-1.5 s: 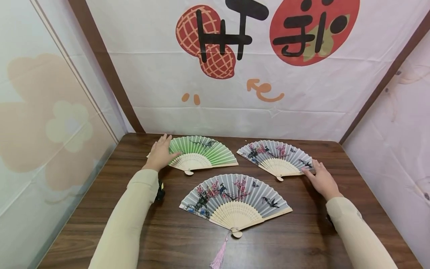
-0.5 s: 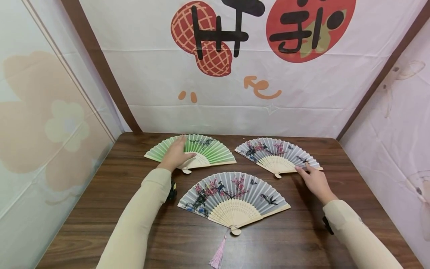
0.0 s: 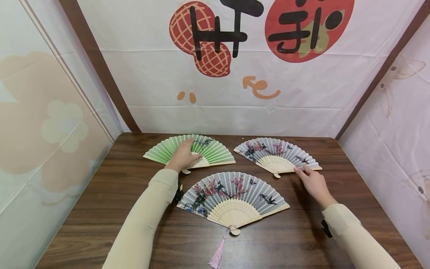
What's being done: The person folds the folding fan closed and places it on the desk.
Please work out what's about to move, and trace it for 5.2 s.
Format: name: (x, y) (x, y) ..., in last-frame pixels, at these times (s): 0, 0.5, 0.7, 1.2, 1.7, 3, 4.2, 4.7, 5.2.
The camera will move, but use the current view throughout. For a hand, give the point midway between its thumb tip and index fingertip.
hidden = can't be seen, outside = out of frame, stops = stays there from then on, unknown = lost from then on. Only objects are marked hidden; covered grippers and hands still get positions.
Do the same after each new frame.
left hand: (190, 146) (200, 147) (204, 148) (212, 149) (219, 149) (227, 150) (228, 150) (227, 149) (223, 147)
right hand: (291, 166) (294, 169) (294, 170) (292, 171) (289, 171) (284, 170) (276, 170) stops

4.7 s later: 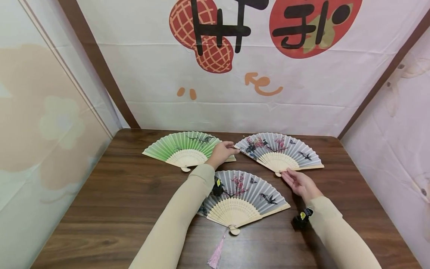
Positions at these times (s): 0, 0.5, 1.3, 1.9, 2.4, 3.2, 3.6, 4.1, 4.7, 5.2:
grey floral folding fan: (277, 152) (275, 150) (272, 148) (270, 148) (269, 147) (263, 150) (262, 150) (261, 152) (259, 153) (258, 155)
left hand: (228, 147) (223, 145) stops
right hand: (278, 169) (277, 169) (274, 168) (272, 168) (270, 168) (262, 171) (260, 171) (258, 173) (257, 175) (255, 176)

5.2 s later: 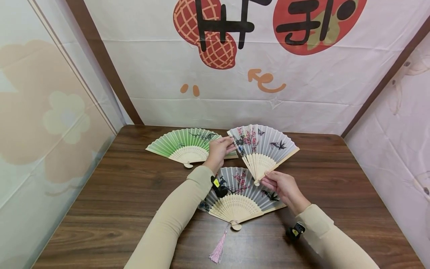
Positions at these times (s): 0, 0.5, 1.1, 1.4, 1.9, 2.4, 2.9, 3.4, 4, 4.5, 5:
grey floral folding fan: (261, 152) (259, 153) (258, 153) (258, 154) (257, 155) (257, 156) (255, 157) (255, 157) stops
right hand: (257, 173) (255, 174) (254, 175) (253, 175) (252, 175) (251, 176) (249, 178) (247, 179) (245, 180) stops

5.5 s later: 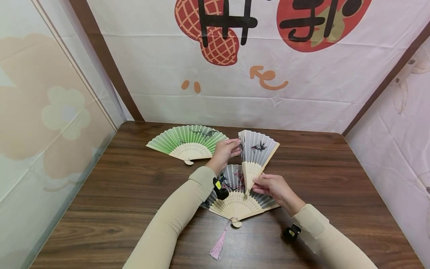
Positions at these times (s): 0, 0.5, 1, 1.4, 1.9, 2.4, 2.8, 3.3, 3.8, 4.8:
left hand: (232, 140) (233, 142) (234, 143) (234, 143) (238, 145) (242, 149) stops
right hand: (246, 181) (243, 182) (242, 183) (242, 183) (242, 182) (244, 175) stops

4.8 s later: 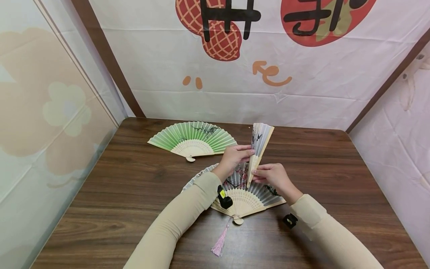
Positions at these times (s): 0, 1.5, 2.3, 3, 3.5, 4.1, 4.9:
grey floral folding fan: (258, 152) (259, 153) (269, 138) (272, 142) (272, 145) stops
left hand: (245, 149) (249, 149) (252, 152) (260, 153) (261, 155) (261, 157) (258, 155)
right hand: (244, 171) (243, 170) (255, 153) (264, 153) (264, 154) (266, 155) (269, 155)

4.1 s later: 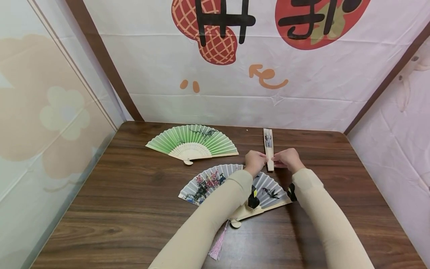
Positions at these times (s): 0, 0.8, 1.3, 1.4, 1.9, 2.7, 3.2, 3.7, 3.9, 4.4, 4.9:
left hand: (259, 159) (256, 157) (230, 153) (225, 153) (202, 160) (177, 174) (170, 181) (169, 185) stops
right hand: (264, 157) (267, 157) (263, 171) (261, 175) (257, 195) (247, 218) (245, 215) (242, 216) (240, 215) stops

